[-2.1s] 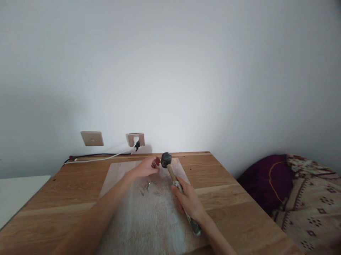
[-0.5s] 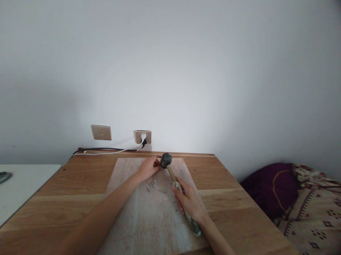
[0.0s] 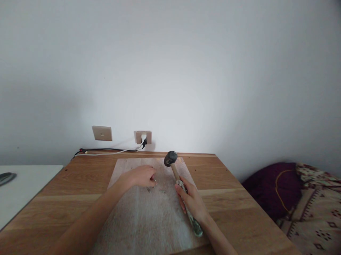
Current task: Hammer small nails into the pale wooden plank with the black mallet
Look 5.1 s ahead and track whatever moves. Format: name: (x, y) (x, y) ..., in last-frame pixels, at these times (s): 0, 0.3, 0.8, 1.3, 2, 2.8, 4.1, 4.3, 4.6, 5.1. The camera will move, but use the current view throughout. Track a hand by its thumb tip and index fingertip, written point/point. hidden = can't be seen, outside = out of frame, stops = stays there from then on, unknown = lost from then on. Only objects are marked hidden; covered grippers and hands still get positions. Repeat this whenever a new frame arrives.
black mallet with wooden handle: (181, 186) (181, 185) (180, 186) (180, 185) (173, 185) (175, 185) (174, 186) (170, 184) (165, 183) (169, 184)
small metal nail: (155, 181) (156, 177) (156, 164) (154, 166) hidden hidden hidden hidden hidden hidden
small metal nail: hidden hidden hidden (151, 180) (151, 180) (152, 178) (148, 165) (150, 164) (148, 165) hidden
left hand: (153, 183)/(152, 182) (153, 180)/(154, 182) (154, 165)/(157, 164) (154, 167)/(155, 167) (152, 168)/(152, 166) (147, 184)/(149, 183) (148, 168)/(148, 168) (148, 167)/(150, 165) (148, 168)/(150, 161) (147, 170)/(150, 162)
right hand: (175, 184)/(174, 180) (175, 183)/(174, 185) (175, 184)/(174, 187) (174, 183)/(173, 184) (167, 184)/(167, 179) (168, 184)/(168, 180) (168, 185)/(167, 186) (164, 184)/(163, 184) (159, 184)/(158, 178) (163, 185)/(163, 177)

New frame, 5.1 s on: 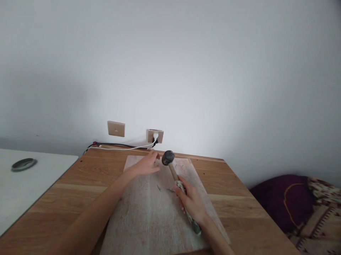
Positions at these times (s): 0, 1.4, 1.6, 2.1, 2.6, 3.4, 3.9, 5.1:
black mallet with wooden handle: (180, 185) (184, 184) (184, 184) (174, 183) (169, 184) (183, 179) (183, 180) (167, 183)
small metal nail: hidden (162, 191) (162, 191) (162, 191) hidden hidden (172, 186) (148, 165)
left hand: (158, 168)/(160, 161) (150, 165)/(152, 168) (151, 166)/(154, 168) (151, 167)/(157, 161) (150, 167)/(155, 161) (168, 191)/(169, 195) (169, 186)/(170, 189) (148, 166)/(151, 159)
right hand: (174, 184)/(173, 177) (179, 183)/(178, 181) (179, 183)/(178, 181) (167, 183)/(166, 181) (164, 185)/(162, 182) (178, 177)/(179, 182) (178, 176)/(178, 182) (161, 183)/(161, 185)

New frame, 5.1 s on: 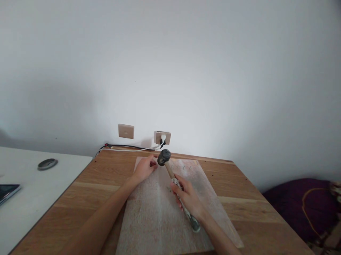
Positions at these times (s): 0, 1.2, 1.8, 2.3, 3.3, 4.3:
black mallet with wooden handle: (176, 183) (173, 184) (183, 179) (186, 179) (168, 183) (197, 208)
small metal nail: hidden hidden (168, 189) (159, 170) (150, 166) hidden
left hand: (156, 166)/(159, 159) (154, 166)/(158, 160) (161, 179)/(167, 173) (157, 174)/(161, 175) (149, 167)/(152, 162) (151, 168)/(154, 161)
right hand: (170, 183)/(170, 185) (167, 185)/(166, 185) (176, 178)/(177, 179) (179, 177)/(180, 181) (161, 184)/(160, 182) (194, 196)/(193, 198)

